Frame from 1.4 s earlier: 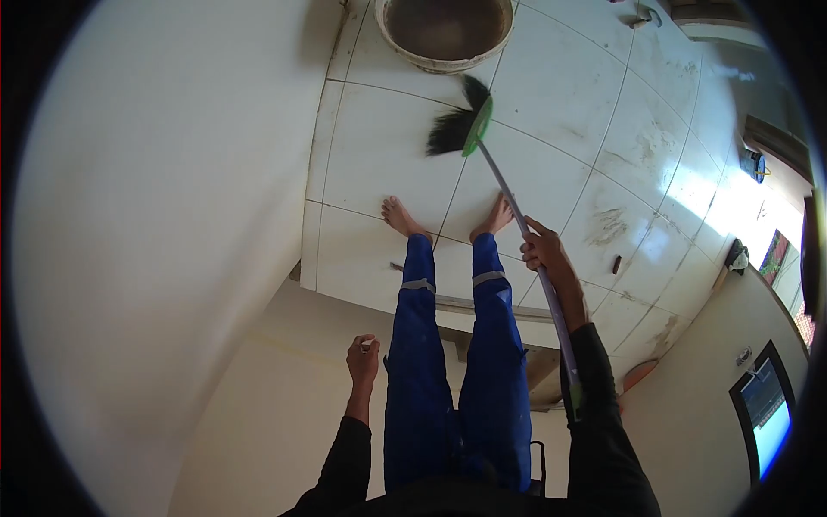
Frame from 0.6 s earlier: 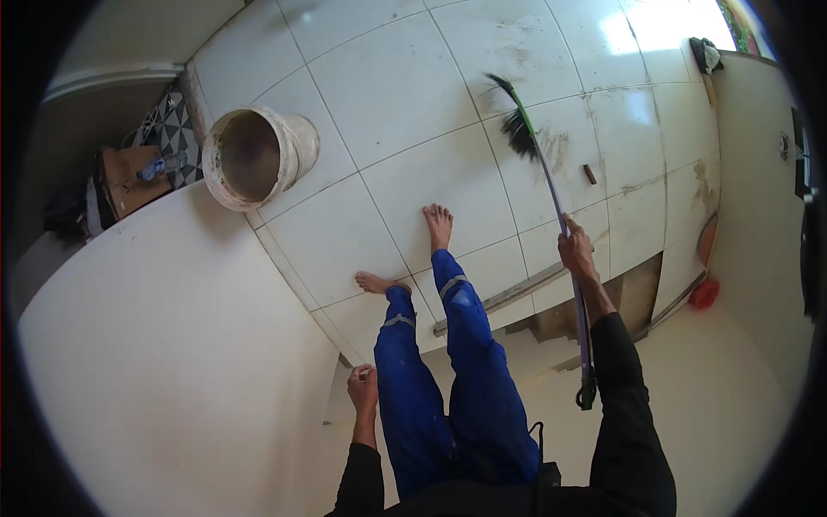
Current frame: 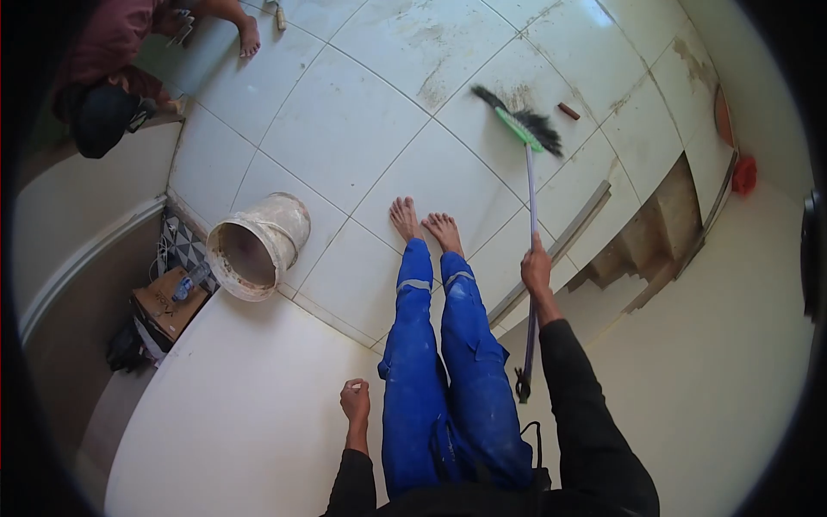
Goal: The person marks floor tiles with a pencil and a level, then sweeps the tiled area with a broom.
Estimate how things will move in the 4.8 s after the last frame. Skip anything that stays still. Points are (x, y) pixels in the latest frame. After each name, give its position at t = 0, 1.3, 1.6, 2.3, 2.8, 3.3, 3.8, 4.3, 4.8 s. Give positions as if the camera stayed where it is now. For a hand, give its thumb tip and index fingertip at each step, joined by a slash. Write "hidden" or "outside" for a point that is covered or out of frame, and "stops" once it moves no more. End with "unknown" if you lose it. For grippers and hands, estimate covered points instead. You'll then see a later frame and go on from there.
green broom with purple handle: (534, 217) (630, 187) (642, 189) (629, 189) (678, 148) (491, 150) (525, 136) (422, 159) (261, 129)
small reddish-brown hand tool: (569, 111) (569, 111) (569, 111) (570, 110) (502, 178) (429, 253) (446, 342) (459, 345) (479, 326)
left hand: (364, 381)/(361, 380) (462, 232)/(451, 226) (543, 173)/(532, 163) (580, 109)/(584, 107) (532, 177)/(522, 169) (451, 253)/(441, 253) (448, 347)/(447, 349) (451, 349)/(454, 348) (469, 329)/(482, 329)
right hand: (533, 252)/(537, 231) (626, 206)/(625, 200) (636, 244)/(634, 235) (624, 247)/(632, 234) (675, 187)/(678, 173) (514, 170)/(502, 158) (596, 196)/(582, 167) (496, 145)/(466, 142) (315, 100)/(291, 104)

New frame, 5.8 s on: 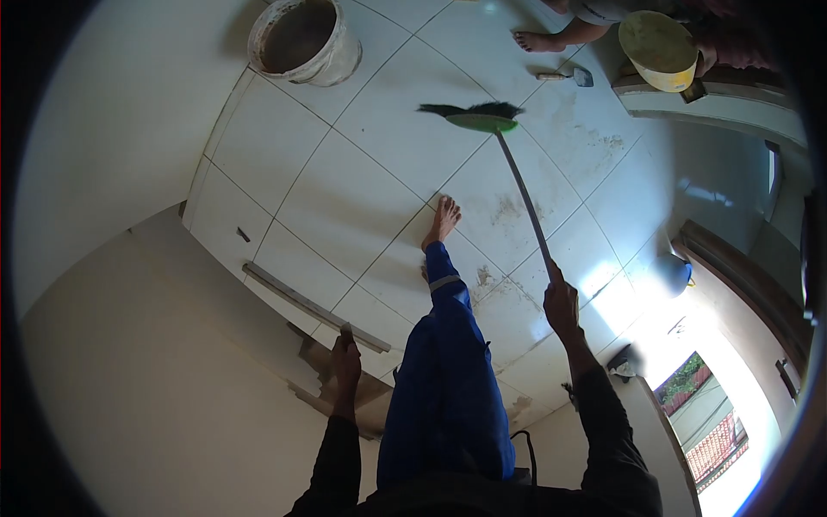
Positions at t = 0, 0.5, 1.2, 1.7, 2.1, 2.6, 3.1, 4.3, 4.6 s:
green broom with purple handle: (526, 198) (536, 304) (427, 57) (543, 279) (557, 261) (611, 230) (675, 227) (645, 346) (671, 316)
small reddish-brown hand tool: (346, 336) (360, 415) (370, 358) (335, 368) (345, 393) (447, 405) (560, 402) (537, 434) (531, 441)
left hand: (350, 345)/(352, 344) (364, 414)/(364, 409) (377, 367)/(379, 365) (344, 378)/(346, 377) (354, 397)/(353, 392) (459, 450)/(455, 451) (566, 409)/(562, 410) (528, 448)/(519, 448) (535, 445)/(529, 445)
right hand: (551, 283)/(553, 257) (559, 363)/(556, 345) (465, 99)/(456, 76) (563, 345)/(564, 320) (568, 338)/(573, 318) (622, 282)/(622, 261) (669, 281)/(671, 263) (638, 384)/(643, 370) (654, 353)/(658, 340)

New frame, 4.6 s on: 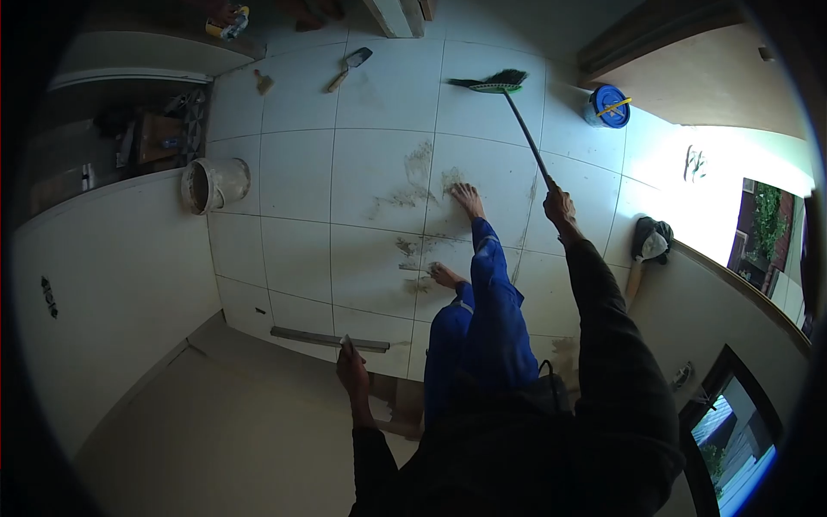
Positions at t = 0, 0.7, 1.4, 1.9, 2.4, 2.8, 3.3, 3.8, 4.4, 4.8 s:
green broom with purple handle: (532, 145) (572, 117) (592, 212) (562, 283) (566, 242) (554, 342) (423, 202) (414, 323) (329, 329) (370, 377)
small reddish-brown hand tool: (348, 348) (381, 364) (392, 267) (329, 296) (353, 384) (387, 427) (348, 405) (301, 412) (264, 396) (301, 421)
left hand: (352, 351)/(359, 356) (392, 362)/(390, 369) (398, 269)/(399, 282) (342, 299)/(341, 307) (360, 387)/(361, 393) (392, 429)/(391, 425) (348, 406)/(354, 410) (299, 408)/(309, 415) (269, 400)/(272, 403) (301, 424)/(304, 423)
right hand: (552, 199)/(549, 182) (587, 184)/(587, 163) (610, 279)/(612, 256) (563, 338)/(567, 319) (568, 294)/(570, 276) (562, 397)/(566, 381) (457, 244)/(452, 226) (436, 391)/(438, 377) (342, 339)/(341, 338) (383, 408)/(385, 400)

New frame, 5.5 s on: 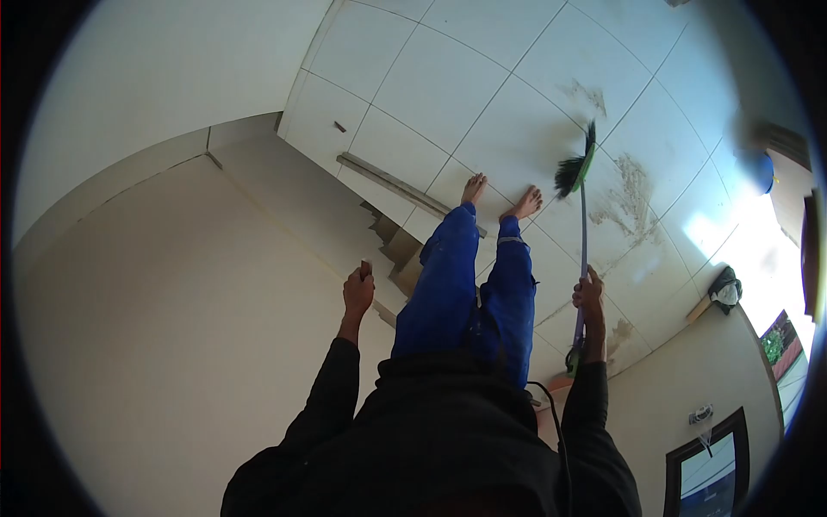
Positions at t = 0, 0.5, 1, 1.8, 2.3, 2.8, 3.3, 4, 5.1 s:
green broom with purple handle: (584, 239) (384, 143) (455, 114) (458, 33) (605, 207) (589, 236) (524, 193) (508, 215) (516, 306)
small reddish-brown hand tool: (364, 270) (330, 239) (272, 198) (245, 164) (333, 59) outside outside outside (606, 209)
left hand: (369, 275)/(368, 277) (332, 242)/(334, 243) (273, 201)/(276, 205) (250, 170)/(251, 174) (338, 69)/(335, 77) (433, 6)/(426, 9) outside outside (599, 216)/(595, 204)
right hand: (580, 276)/(584, 264) (400, 172)/(403, 163) (459, 142)/(460, 142) (460, 41)/(460, 45) (590, 217)/(594, 213) (568, 241)/(571, 238) (471, 189)/(488, 196) (460, 191)/(473, 204) (481, 296)/(491, 303)

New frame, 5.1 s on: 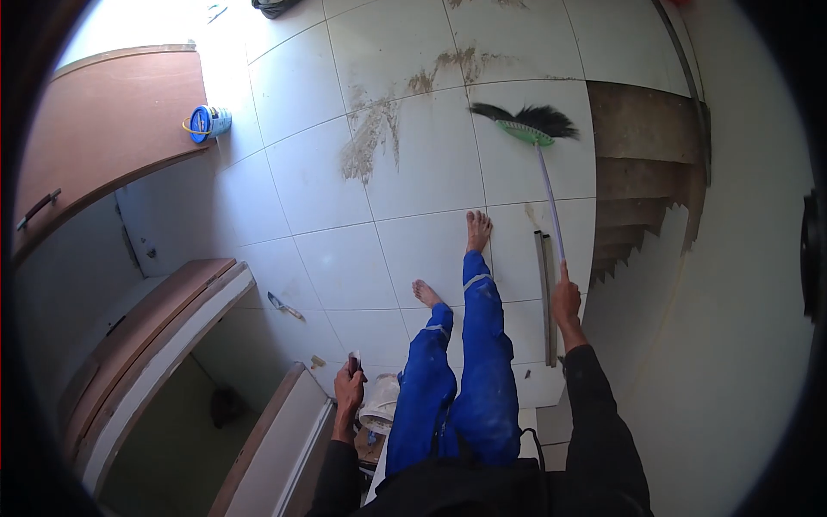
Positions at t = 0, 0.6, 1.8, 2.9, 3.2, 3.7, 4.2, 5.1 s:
green broom with purple handle: (554, 213) (573, 235) (501, 17) (390, 219) (345, 235) (390, 104) (306, 197) (245, 186)
small reddish-brown hand tool: (353, 366) (357, 387) (363, 319) (497, 346) (423, 390) (483, 388) (419, 395) (434, 317)
left hand: (359, 372)/(359, 374) (361, 391)/(364, 394) (376, 323)/(384, 327) (499, 351)/(508, 352) (429, 386)/(438, 386) (484, 388)/(499, 389) (424, 389)/(437, 389) (432, 310)/(447, 309)
right hand: (563, 283)/(566, 258) (581, 303)/(587, 280) (554, 64)/(546, 49) (430, 207)/(422, 200) (348, 232)/(352, 231) (417, 101)/(414, 100) (313, 189)/(315, 189) (263, 145)/(258, 152)

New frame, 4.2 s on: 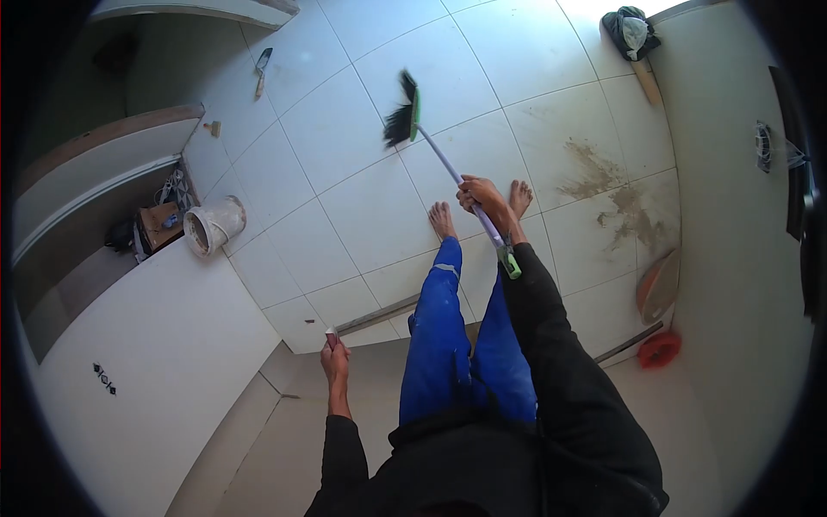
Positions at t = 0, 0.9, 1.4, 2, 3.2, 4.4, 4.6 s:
green broom with purple handle: (454, 174) (442, 70) (633, 258) (512, 15) (623, 59) (709, 232) (697, 246)
small reddish-brown hand tool: (332, 340) (422, 350) (455, 383) (479, 371) (518, 318) (535, 385) (549, 382)
left hand: (342, 343)/(347, 349) (429, 351)/(431, 355) (461, 385)/(468, 389) (490, 368)/(493, 370) (528, 317)/(529, 323) (541, 390)/(540, 393) (556, 387)/(557, 390)
right hand: (465, 185)/(464, 184) (497, 101)/(485, 87) (672, 305)/(667, 290) (568, 56)/(568, 50) (663, 119)/(664, 115) (705, 291)/(708, 287) (699, 299)/(701, 294)

